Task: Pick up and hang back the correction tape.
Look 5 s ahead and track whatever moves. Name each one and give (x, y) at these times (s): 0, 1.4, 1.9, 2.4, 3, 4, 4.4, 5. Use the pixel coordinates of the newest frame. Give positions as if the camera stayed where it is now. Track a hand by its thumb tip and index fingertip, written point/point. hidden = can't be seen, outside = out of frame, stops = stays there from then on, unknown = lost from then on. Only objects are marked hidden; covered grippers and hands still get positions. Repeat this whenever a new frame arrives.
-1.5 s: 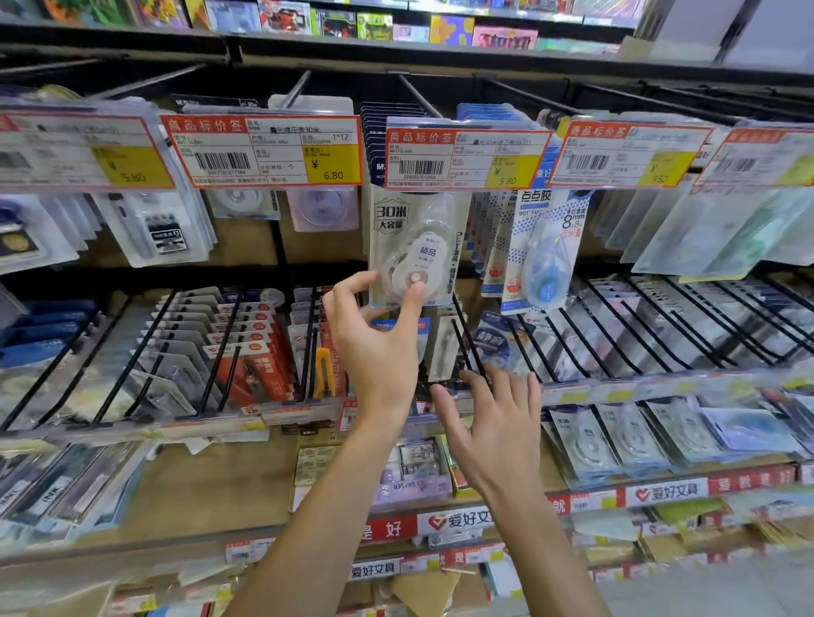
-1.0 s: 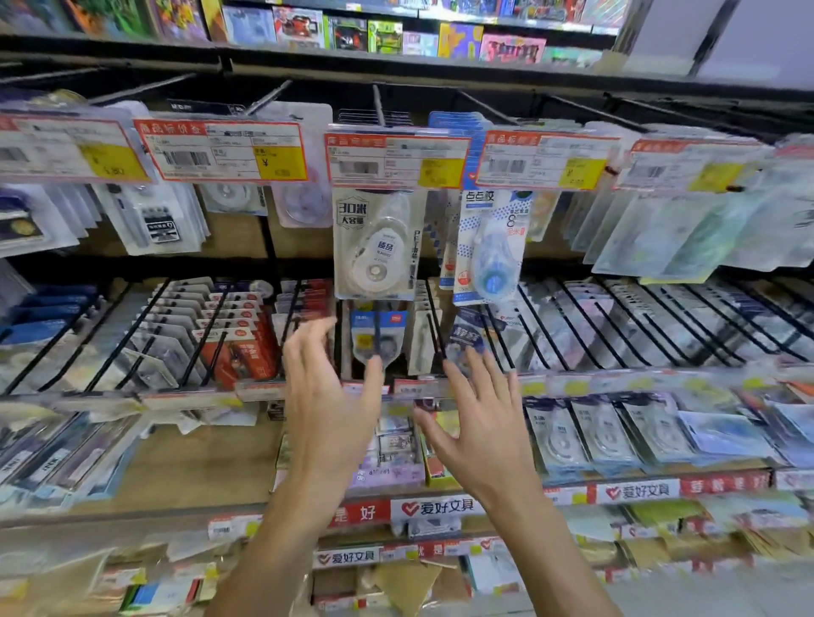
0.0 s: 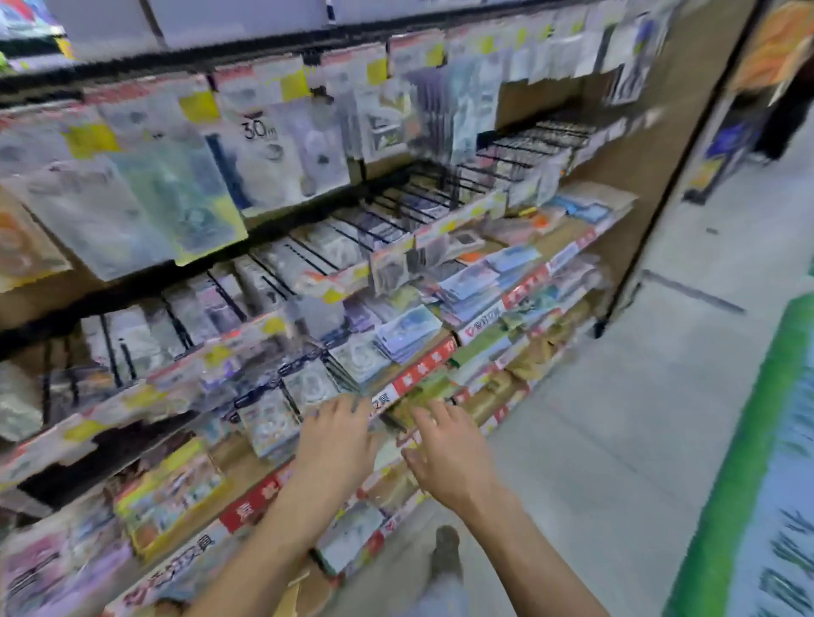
blue-green correction tape pack: (511, 258) (511, 258) (512, 259) (517, 254) (555, 237) (565, 235) (558, 241) (549, 244)
blue-pink correction tape pack: hidden hidden hidden (580, 154) (580, 154) (567, 166) (570, 160) (596, 136)
left hand: (361, 475)/(354, 438) (523, 269)/(510, 259) (535, 272)/(513, 258) (530, 259)/(514, 254) (532, 255)/(506, 262) (527, 257)/(500, 264) (526, 263)/(510, 264) (551, 251)/(524, 252)
right hand: (406, 455)/(417, 429) (539, 262)/(531, 259) (527, 255)/(507, 248) (531, 254)/(512, 246) (562, 241)/(554, 233) (572, 239)/(564, 231) (566, 244)/(559, 236) (558, 245)/(550, 239)

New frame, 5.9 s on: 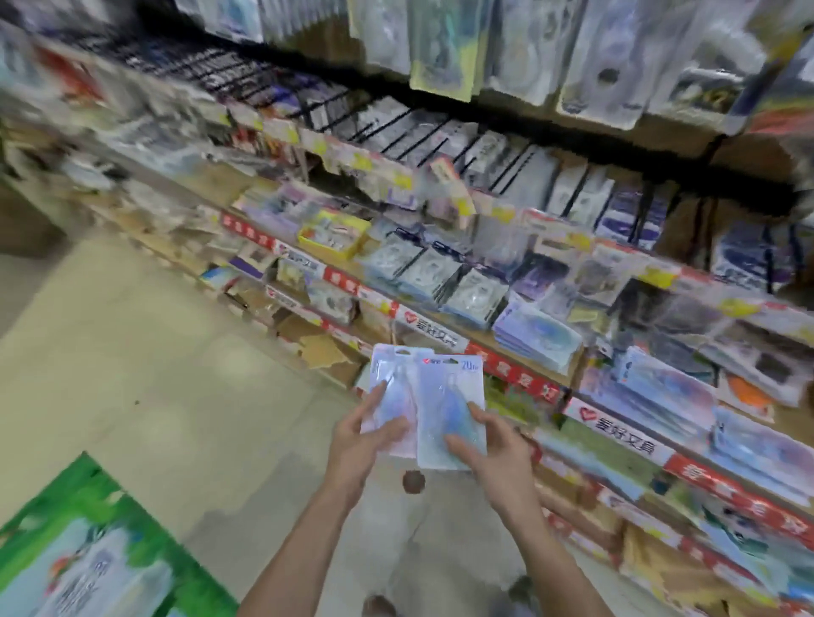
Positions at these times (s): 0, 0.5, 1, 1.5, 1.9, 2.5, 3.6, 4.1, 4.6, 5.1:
blue-green correction tape pack: (450, 411) (148, 319) (47, 109) (19, 12) outside outside outside outside outside outside
blue-pink correction tape pack: (396, 399) outside outside outside outside outside outside outside outside outside
left hand: (407, 426)/(388, 384) (209, 364)/(183, 331) (118, 216)/(93, 192) (100, 122)/(95, 108) (65, 68)/(76, 59) (72, 42)/(68, 22) (71, 35)/(77, 18) (84, 49)/(83, 28) (94, 52)/(84, 22) (74, 35)/(71, 12)
right hand: (446, 445)/(462, 418) (256, 365)/(272, 336) (166, 217)/(180, 197) (152, 142)/(163, 123) (118, 99)/(122, 71) outside outside (155, 11)/outside (175, 3)/outside outside

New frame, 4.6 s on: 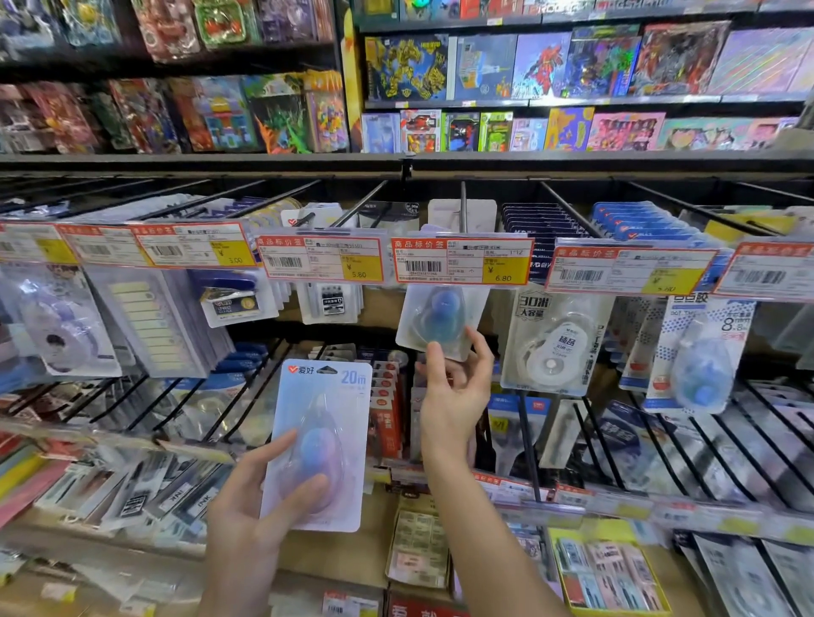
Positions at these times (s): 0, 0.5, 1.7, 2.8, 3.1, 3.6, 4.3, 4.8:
blue-green correction tape pack: (441, 314) (436, 300) (441, 291) (457, 219) stops
blue-pink correction tape pack: (318, 444) (290, 429) (216, 488) (421, 392) (444, 361) (447, 370) (449, 353) (445, 333)
left hand: (344, 493)/(306, 437) (298, 476)/(278, 428) (239, 528)/(215, 475) (444, 424)/(416, 369) (458, 390)/(432, 340) (458, 410)/(434, 354) (464, 371)/(429, 343) (452, 354)/(423, 335)
right hand: (434, 344)/(464, 323) (438, 317)/(461, 303) (444, 299)/(471, 284) (466, 479)/(494, 460) (461, 484)/(489, 463) stops

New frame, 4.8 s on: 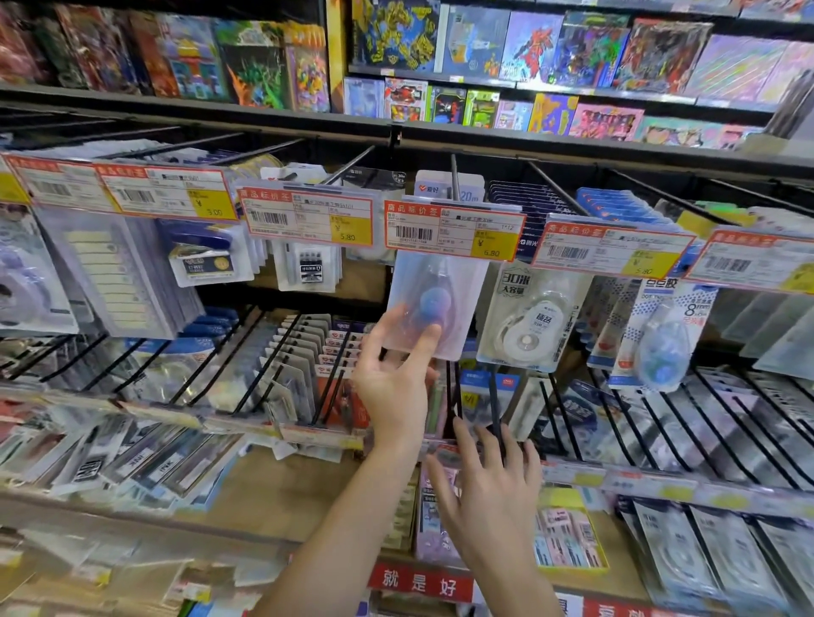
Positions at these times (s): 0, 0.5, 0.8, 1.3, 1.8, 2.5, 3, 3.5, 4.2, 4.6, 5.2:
blue-pink correction tape pack: (432, 302) (433, 275) (434, 270) (436, 267) (456, 253) hidden hidden hidden hidden hidden hidden
left hand: (434, 326)/(406, 306) (436, 297)/(410, 273) (441, 287)/(415, 262) (443, 273)/(419, 260) (443, 412)/(431, 373) outside outside outside outside outside outside
right hand: (436, 454)/(464, 429) (433, 457)/(465, 427) (432, 457)/(464, 428) (434, 454)/(464, 426) (476, 508)/(489, 461) outside outside outside outside outside outside

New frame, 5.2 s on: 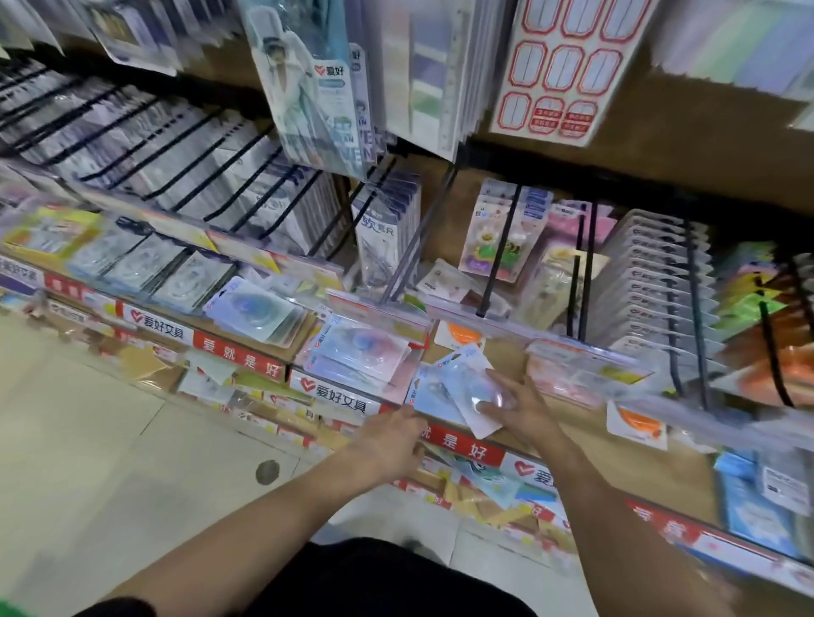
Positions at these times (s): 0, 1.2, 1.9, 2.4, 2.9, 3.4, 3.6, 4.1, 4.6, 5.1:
blue-pink correction tape pack: (474, 388) (567, 487) (564, 492) (557, 496) (555, 503) (537, 493) (524, 479) (407, 460) (112, 503) outside
blue-pink correction tape pack: (431, 394) (452, 395) (483, 386) (480, 409) (476, 402) (475, 406) (472, 409) (344, 445) (27, 517) outside
left hand: (420, 441)/(423, 422) (493, 416)/(449, 373) (497, 424)/(493, 370) (486, 438)/(487, 381) (500, 435)/(463, 384) (475, 441)/(473, 391) (472, 453)/(475, 401) (346, 495)/(345, 428) (24, 550)/(21, 501) outside
right hand: (474, 405)/(484, 371) (556, 511)/(583, 479) (552, 512)/(581, 482) (545, 513)/(573, 485) (544, 523)/(571, 495) (527, 513)/(554, 484) (512, 498)/(538, 470) (395, 484)/(422, 449) (71, 542)/(128, 482) outside

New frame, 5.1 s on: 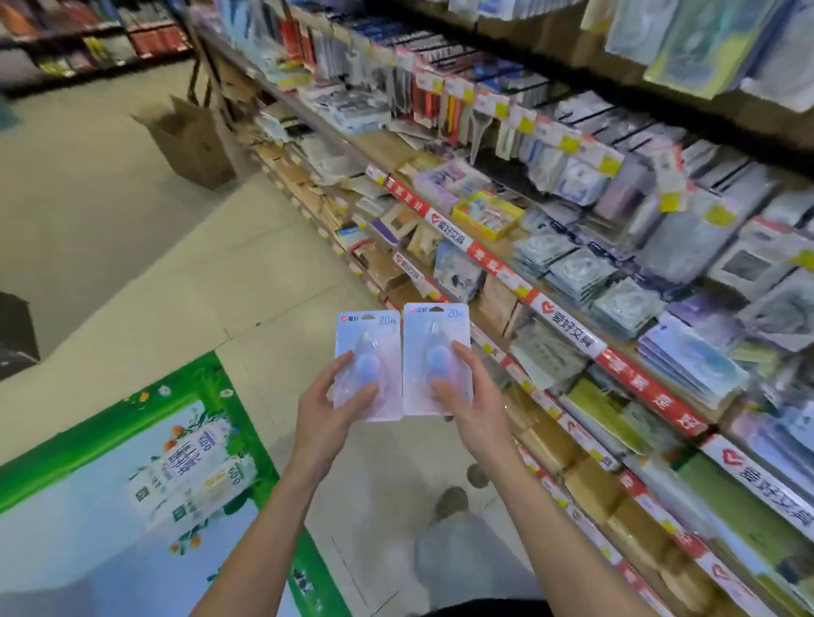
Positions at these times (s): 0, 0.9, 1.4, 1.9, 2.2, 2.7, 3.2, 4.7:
blue-pink correction tape pack: (436, 359) (385, 86) (390, 47) outside outside outside outside outside
blue-pink correction tape pack: (368, 365) (333, 84) (345, 47) (337, 2) outside outside outside outside
left hand: (376, 387)/(354, 354) (339, 106)/(323, 81) (346, 61)/(335, 53) (337, 14)/(330, 6) outside outside outside (357, 5)/outside
right hand: (432, 375)/(451, 343) (382, 110)/(400, 86) (387, 68)/(397, 57) (381, 13)/(388, 1) outside outside outside outside

